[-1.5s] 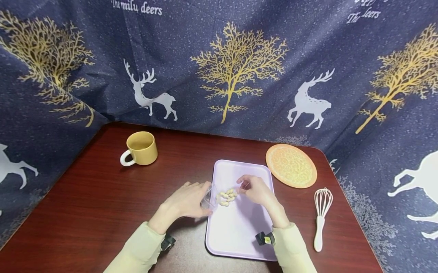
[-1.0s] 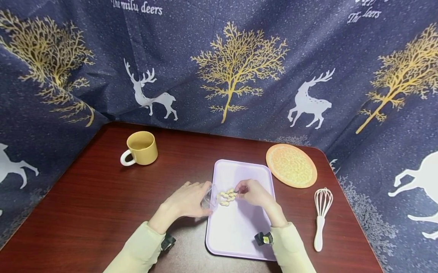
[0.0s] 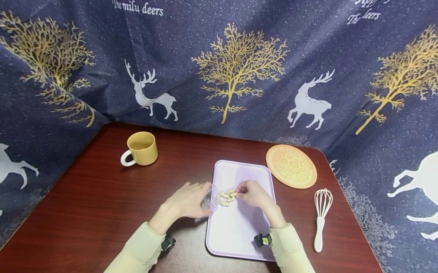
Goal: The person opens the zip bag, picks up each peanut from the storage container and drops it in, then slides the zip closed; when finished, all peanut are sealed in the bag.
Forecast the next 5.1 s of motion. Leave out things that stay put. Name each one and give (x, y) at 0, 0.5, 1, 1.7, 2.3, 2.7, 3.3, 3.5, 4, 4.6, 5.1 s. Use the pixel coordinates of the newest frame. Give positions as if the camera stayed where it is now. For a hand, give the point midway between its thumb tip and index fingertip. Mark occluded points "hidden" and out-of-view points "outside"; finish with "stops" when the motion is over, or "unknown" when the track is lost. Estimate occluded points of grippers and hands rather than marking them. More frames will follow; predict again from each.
peanut in shell: (233, 194) (235, 189) (225, 193) (212, 199) hidden hidden hidden hidden hidden hidden hidden
right hand: (237, 196) (238, 191) (227, 195) (219, 201) (219, 199) (228, 191) (235, 188) (233, 191) (231, 192) stops

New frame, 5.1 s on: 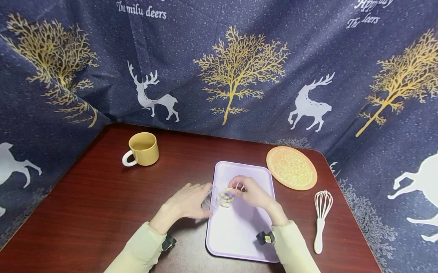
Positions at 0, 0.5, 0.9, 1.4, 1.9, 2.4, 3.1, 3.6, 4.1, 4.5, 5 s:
peanut in shell: (229, 190) (219, 200) (214, 203) hidden hidden hidden hidden hidden hidden hidden hidden
peanut in shell: (231, 200) (231, 200) (231, 200) (231, 200) (231, 200) (231, 200) (231, 199) (232, 199) (232, 195) (222, 199) (215, 203)
right hand: (229, 191) (220, 201) (217, 203) (217, 201) (227, 195) (232, 200) (232, 202) (232, 202) (233, 197) (222, 200) (218, 203)

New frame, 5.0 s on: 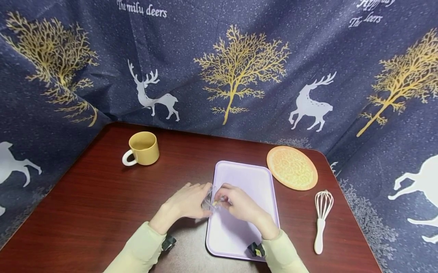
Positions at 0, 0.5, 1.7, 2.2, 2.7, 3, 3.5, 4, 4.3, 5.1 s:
right hand: (218, 202) (217, 203) (224, 197) (224, 198) (227, 196) (227, 193) (219, 197) (218, 199) (217, 199) (224, 195)

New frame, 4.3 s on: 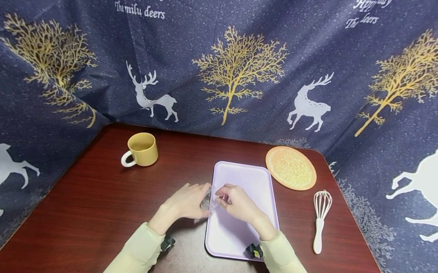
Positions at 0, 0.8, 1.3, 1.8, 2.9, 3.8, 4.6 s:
peanut in shell: (224, 205) (224, 205) (224, 205) (224, 205) (224, 195) (212, 202) hidden
right hand: (216, 200) (224, 196) (222, 205) (224, 207) (223, 197) (218, 201) (218, 199)

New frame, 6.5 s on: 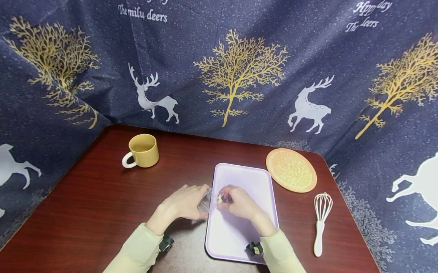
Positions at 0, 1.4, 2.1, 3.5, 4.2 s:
left hand: (206, 206) (206, 207) (207, 203) (204, 191) (206, 185)
right hand: (218, 202) (213, 203) (215, 197) (212, 192) (215, 188)

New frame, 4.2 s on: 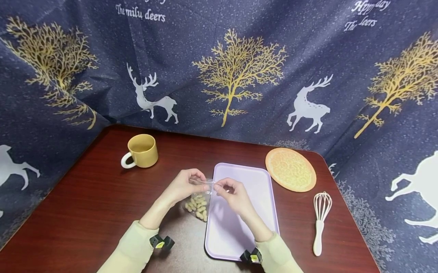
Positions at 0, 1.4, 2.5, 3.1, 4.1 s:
left hand: (205, 185) (212, 186) (202, 181) (195, 177) unknown

